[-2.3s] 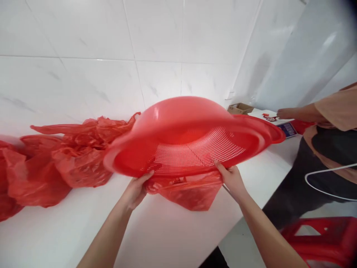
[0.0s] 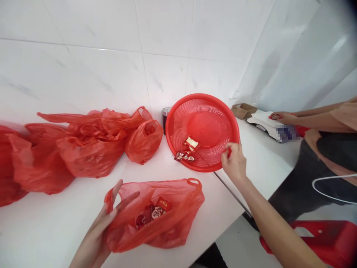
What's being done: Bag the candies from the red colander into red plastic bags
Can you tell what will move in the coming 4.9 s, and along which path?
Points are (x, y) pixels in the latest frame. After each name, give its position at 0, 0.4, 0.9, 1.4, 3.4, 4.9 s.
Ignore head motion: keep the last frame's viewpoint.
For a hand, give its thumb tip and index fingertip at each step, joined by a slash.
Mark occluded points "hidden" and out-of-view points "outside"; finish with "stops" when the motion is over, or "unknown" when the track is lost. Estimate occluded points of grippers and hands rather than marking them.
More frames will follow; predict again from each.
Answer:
red plastic colander: (202, 132) (212, 124) (197, 131) (251, 163) (247, 164) (247, 164)
red plastic bag: (155, 214) (158, 213) (159, 212) (156, 210) (149, 214) (143, 263)
red and yellow wrapped candies: (187, 150) (200, 140) (184, 160) (180, 172) stops
left hand: (118, 200)/(118, 185) (122, 199)/(122, 184) (124, 198)/(124, 185) (121, 200)/(124, 188) (140, 179)/(146, 176) (104, 221)/(113, 222)
right hand: (227, 153)/(225, 149) (228, 144)/(226, 141) (226, 153)/(223, 152) (277, 183)/(286, 185) (117, 190)/(107, 177) (177, 184)/(178, 188)

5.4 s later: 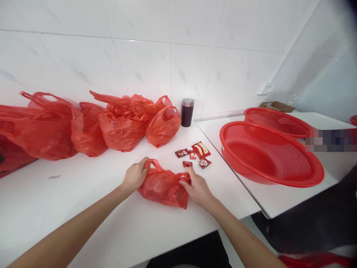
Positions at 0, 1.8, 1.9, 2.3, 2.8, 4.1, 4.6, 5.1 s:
red plastic bag: (164, 186) outside outside outside outside hidden hidden hidden
red plastic bag: hidden hidden hidden (138, 104) (182, 164) (159, 175) (166, 196) (168, 200)
right hand: (182, 180)/(185, 179) (192, 184)/(192, 183) (192, 184)/(192, 183) (193, 182)/(193, 184) (187, 164)/(182, 159) (183, 212)/(180, 212) (194, 207)/(178, 201) (194, 171)/(197, 146)

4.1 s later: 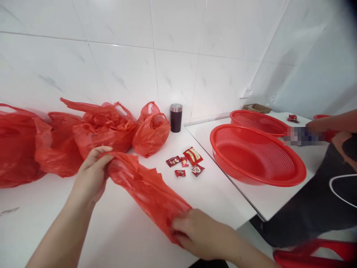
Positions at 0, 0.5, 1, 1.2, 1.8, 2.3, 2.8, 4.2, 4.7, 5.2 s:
red plastic bag: (148, 194) (158, 215) (160, 222) (151, 233) (176, 226) (171, 240) (163, 227) (171, 227) (162, 228) (138, 186)
red and yellow wrapped candies: (187, 162) (187, 162) (187, 162) (182, 161) (186, 157) (158, 204) (162, 215) (163, 210) hidden hidden
left hand: (120, 156)/(116, 152) (147, 188)/(157, 182) (128, 197)/(137, 182) (134, 211)/(146, 199) (128, 201)/(139, 181) (136, 210)/(144, 177) (130, 227)/(148, 192) (120, 192)/(126, 183) outside/(43, 128) (85, 123)/(116, 99)
right hand: (178, 234)/(174, 234) (190, 224)/(172, 219) (186, 182)/(187, 154) (174, 179)/(173, 156) (187, 157)/(185, 156) (151, 214)/(151, 211) (184, 180)/(191, 158) unknown

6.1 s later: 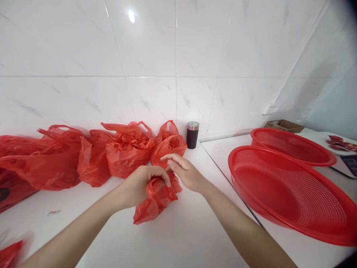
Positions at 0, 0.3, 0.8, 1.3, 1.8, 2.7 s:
red plastic bag: (156, 198) (167, 206) (162, 215) (141, 192) (155, 203) (161, 201)
left hand: (159, 185)/(168, 189) (157, 182)/(163, 176) (153, 189)/(161, 185) (129, 183)/(127, 188) (148, 200)/(137, 202) (161, 188)/(161, 176)
right hand: (170, 161)/(162, 161) (165, 173)/(159, 176) (185, 184)/(177, 187) (175, 186)/(172, 182) (169, 195)/(169, 197) (168, 184)/(165, 179)

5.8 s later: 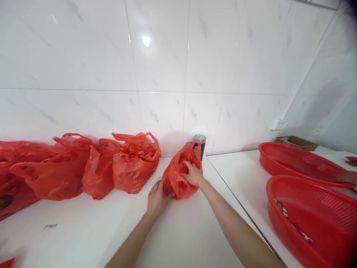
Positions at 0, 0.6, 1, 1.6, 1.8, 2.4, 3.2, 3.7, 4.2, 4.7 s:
red plastic colander: (318, 223) (318, 223) (318, 223) (318, 223) (318, 223) (318, 223) (318, 223) (318, 223) outside (282, 224)
red plastic bag: (189, 162) (218, 162) (212, 222) (190, 225) (191, 213) (210, 241) (186, 242) (192, 224) (203, 252) outside
small red bag stuffed with bags: (178, 177) (178, 164) stops
small red wrapped candies: (293, 222) (293, 222) (293, 222) (293, 222) (293, 222) (293, 222) (293, 222) (293, 222) (285, 208) (240, 199)
left hand: (171, 193)/(165, 180) (161, 178)/(154, 168) (201, 212)/(205, 208) (182, 227)/(187, 224) (172, 227)/(175, 218) (203, 238)/(209, 235) (158, 206)/(159, 208) (172, 214)/(177, 209) (173, 232)/(174, 213) outside
right hand: (180, 173)/(181, 166) (216, 161)/(214, 156) (216, 203)/(210, 196) (203, 220)/(201, 208) (222, 211)/(221, 208) (225, 206)/(222, 206) (233, 256)/(213, 236) (234, 253)/(209, 229) (307, 242)/(299, 225) (243, 200)/(238, 178)

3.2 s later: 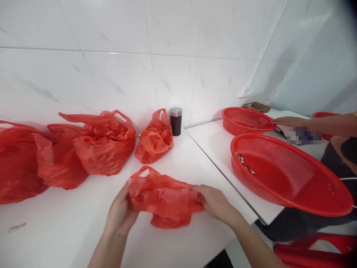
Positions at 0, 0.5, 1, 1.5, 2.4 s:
red plastic colander: (287, 174) (287, 174) (281, 167) (237, 167) (237, 167)
red plastic bag: (166, 198) (170, 184) (181, 201) (198, 233) (187, 205)
small red wrapped candies: (245, 163) (245, 163) (240, 156) (210, 157) (212, 143)
left hand: (135, 178)/(138, 180) (152, 182)/(157, 177) (154, 194)/(154, 180) (164, 239)/(167, 225) (161, 206)/(160, 189)
right hand: (204, 197)/(189, 188) (203, 194)/(183, 184) (251, 174)/(248, 165) (212, 157)/(209, 142) (207, 134)/(208, 137)

